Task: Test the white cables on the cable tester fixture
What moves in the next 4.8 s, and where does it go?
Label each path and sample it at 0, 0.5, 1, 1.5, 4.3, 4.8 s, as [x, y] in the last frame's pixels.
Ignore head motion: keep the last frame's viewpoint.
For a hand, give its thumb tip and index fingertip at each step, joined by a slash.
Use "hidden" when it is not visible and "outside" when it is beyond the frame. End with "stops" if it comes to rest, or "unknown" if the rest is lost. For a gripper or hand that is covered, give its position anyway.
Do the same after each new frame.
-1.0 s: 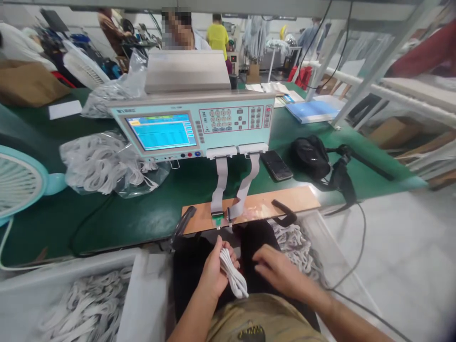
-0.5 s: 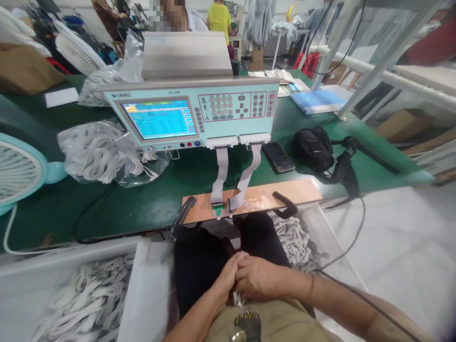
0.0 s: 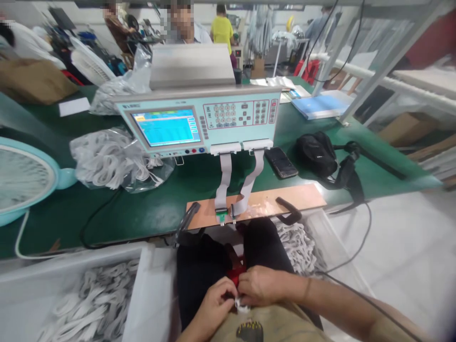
coiled white cable: [242, 305] [240, 258] [237, 247] [234, 246] [227, 246] [231, 242]
left hand: [230, 306]/[237, 304] [234, 249]/[231, 251] [232, 236]/[234, 235] [225, 232]/[228, 240] unknown
right hand: [241, 306]/[243, 296] [239, 244]/[241, 250] [235, 230]/[237, 236] [232, 226]/[237, 234] [229, 233]/[231, 231] [234, 225]/[234, 235]

